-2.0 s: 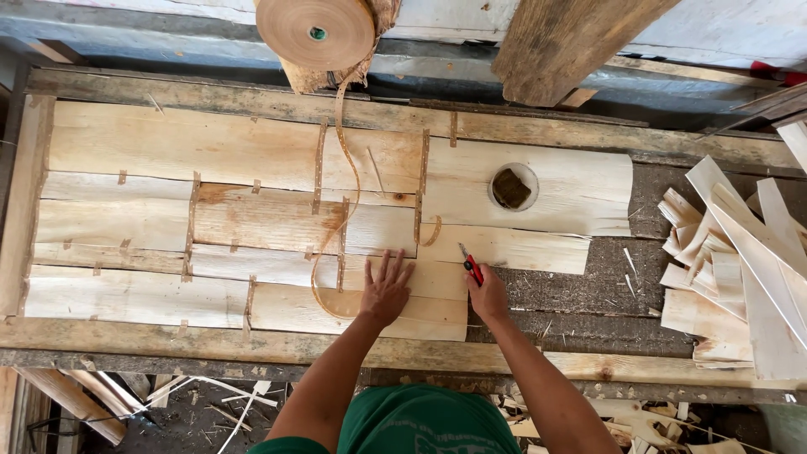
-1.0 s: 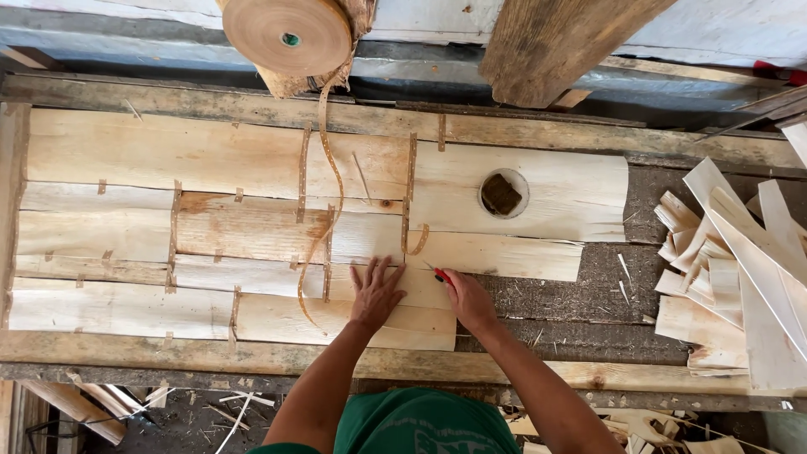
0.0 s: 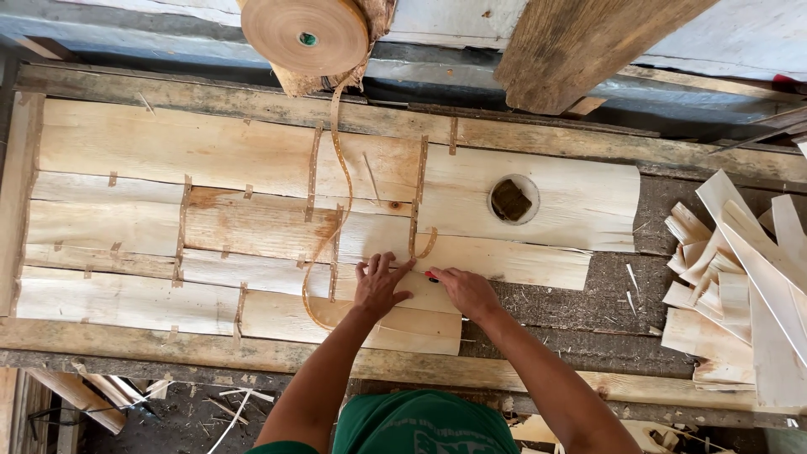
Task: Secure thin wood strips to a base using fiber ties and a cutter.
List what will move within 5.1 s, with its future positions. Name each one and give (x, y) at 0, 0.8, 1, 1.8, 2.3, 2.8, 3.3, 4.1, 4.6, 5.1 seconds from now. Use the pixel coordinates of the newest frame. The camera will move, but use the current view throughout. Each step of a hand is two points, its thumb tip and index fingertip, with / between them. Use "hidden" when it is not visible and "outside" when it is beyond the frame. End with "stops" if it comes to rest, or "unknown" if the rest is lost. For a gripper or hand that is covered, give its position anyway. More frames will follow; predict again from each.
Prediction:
red utility knife: (431, 275) (427, 275) (429, 274) (436, 274) (440, 275) (452, 275) (454, 276) (432, 271) (453, 275) (513, 294)
right hand: (446, 284)/(433, 267) (451, 280)/(429, 266) (453, 279)/(431, 265) (454, 279)/(438, 265) (461, 279)/(442, 265) (470, 278)/(453, 264) (475, 280)/(457, 266) (453, 278)/(435, 264) (475, 277)/(455, 265) (516, 302)/(519, 292)

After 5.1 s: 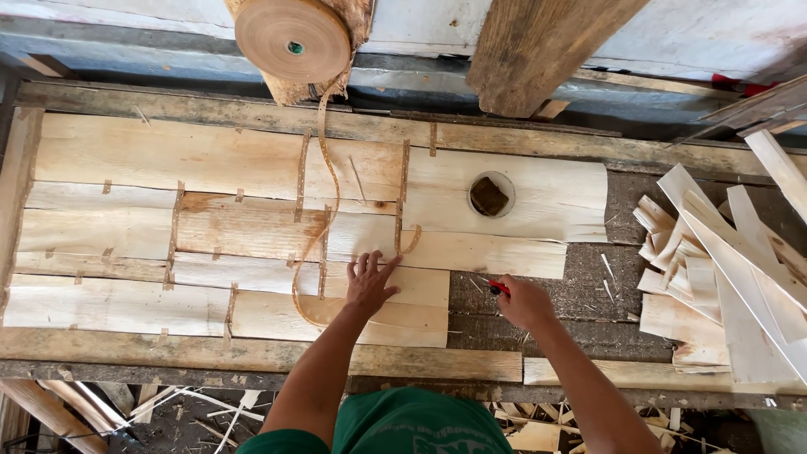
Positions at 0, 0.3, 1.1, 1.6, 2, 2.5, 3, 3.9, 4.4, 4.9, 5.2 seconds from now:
left hand: (398, 291)/(399, 257) (393, 288)/(390, 263) (396, 301)/(390, 263) (395, 299)/(390, 263) (399, 317)/(391, 261) (400, 313)/(390, 260) (399, 314)/(389, 261) stops
right hand: (501, 296)/(504, 287) (494, 305)/(499, 296) (444, 290)/(454, 277) (441, 305)/(454, 298) (433, 314)/(453, 306) (432, 311)/(452, 302) (432, 301)/(442, 277) (419, 291)/(423, 263) (423, 286)/(422, 264) (424, 273)/(420, 266) (427, 235)/(429, 231)

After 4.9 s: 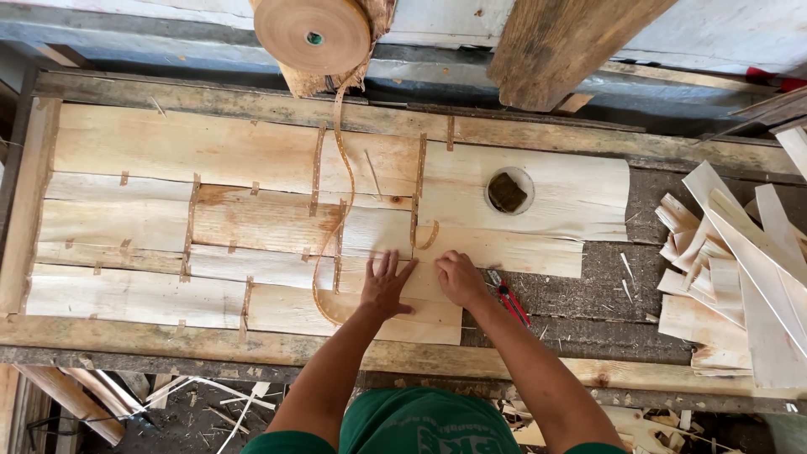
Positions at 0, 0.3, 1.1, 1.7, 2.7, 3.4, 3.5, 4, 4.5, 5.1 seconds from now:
short strip of brown fiber tape: (432, 236) (432, 236) (425, 245) (422, 259) (422, 255) (426, 257) (426, 257) (424, 255) (423, 256) (437, 274)
left hand: (413, 315)/(414, 256) (414, 316)/(415, 257) (415, 316)/(416, 260) (416, 316)/(414, 263) (414, 317)/(414, 262) (425, 270)/(412, 280) (419, 257)/(416, 278) (420, 260)/(424, 271) (428, 263)/(421, 270) (447, 279)/(440, 280)
right hand: (441, 269)/(436, 262) (445, 231)/(447, 227) (414, 237)/(432, 218) (412, 257)/(430, 218) (410, 245)/(427, 238) (414, 235)/(426, 236) (414, 235)/(426, 237) (412, 244)/(428, 240) stops

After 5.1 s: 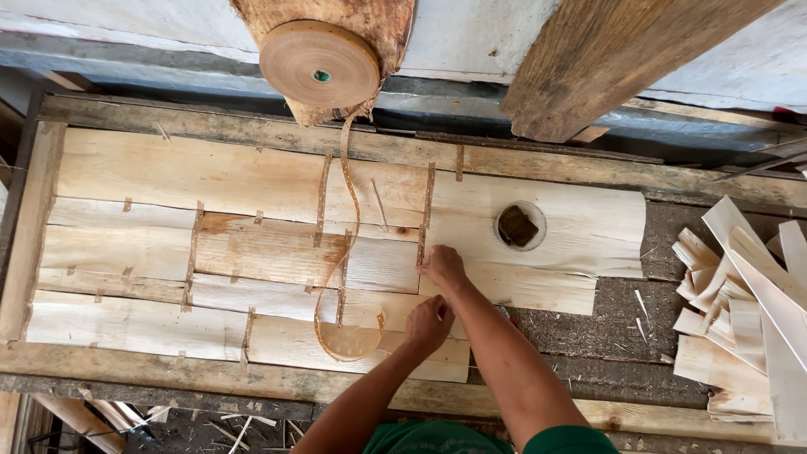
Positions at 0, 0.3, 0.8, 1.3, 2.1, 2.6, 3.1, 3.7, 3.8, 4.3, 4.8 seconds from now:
short strip of brown fiber tape: (440, 309) (404, 307) (393, 297) (442, 304) (517, 244) (524, 223) (519, 216) (514, 223) (511, 227) (497, 244) (501, 244)
left hand: (451, 310)/(444, 311) (414, 301)/(411, 305) (397, 296)/(397, 297) (450, 310)/(439, 300) (502, 249)/(498, 250) (511, 225)/(506, 225) (505, 227)/(501, 226) (510, 232)/(504, 237) (510, 239)/(503, 244) (491, 260)/(485, 266) (484, 265)/(480, 270)
right hand: (416, 273)/(431, 265) (417, 274)/(433, 267) (432, 277)/(436, 267) (447, 303)/(447, 303) (530, 240)/(530, 237) (514, 220)/(530, 222) (511, 221)/(530, 223) (510, 219)/(527, 224) (510, 218)/(526, 224) (506, 221)/(524, 226) (534, 218)/(535, 219)

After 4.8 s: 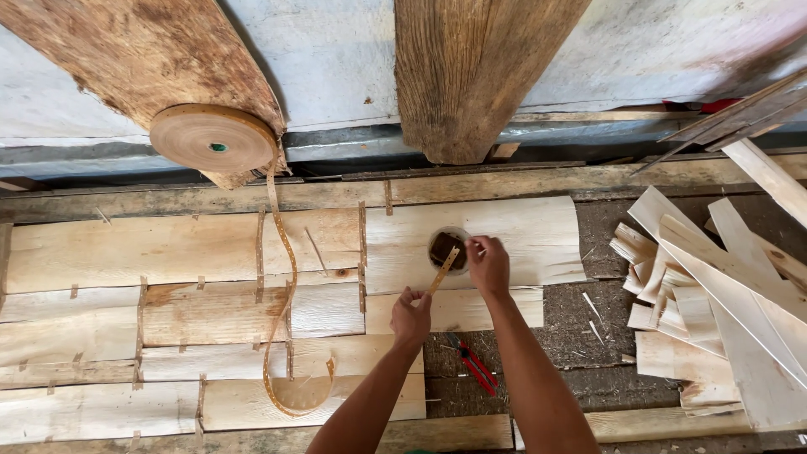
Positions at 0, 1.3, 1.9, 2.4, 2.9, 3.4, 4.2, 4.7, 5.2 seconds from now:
short strip of brown fiber tape: (443, 271) (373, 359) (375, 339) (388, 300) (382, 311) (395, 404) (375, 340) stops
left hand: (428, 295)/(428, 300) (358, 343)/(361, 319) stops
right hand: (467, 241)/(470, 242) (386, 333)/(389, 330) (394, 322)/(395, 323) (416, 305)/(414, 306) (410, 312)/(408, 316) (398, 390)/(403, 392) (375, 313)/(378, 311) (374, 312)/(378, 311) (380, 308)/(384, 301)

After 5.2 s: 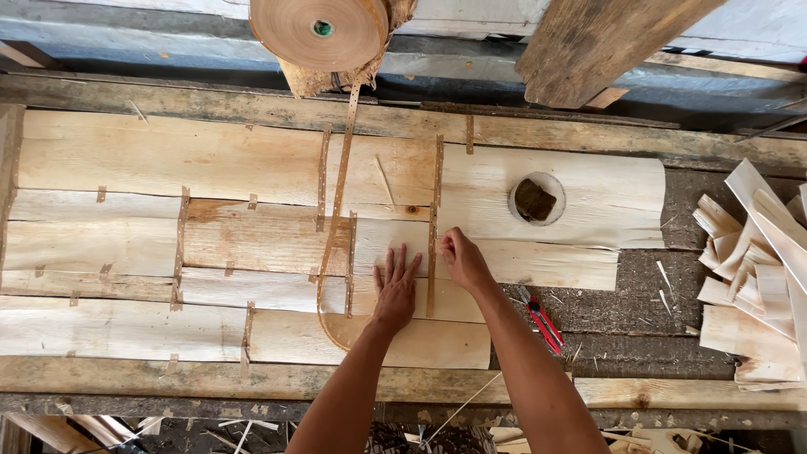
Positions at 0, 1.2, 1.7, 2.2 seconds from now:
right hand: (441, 248)/(446, 241) (426, 269)/(449, 249) (429, 286)/(445, 256) (424, 263)/(449, 254)

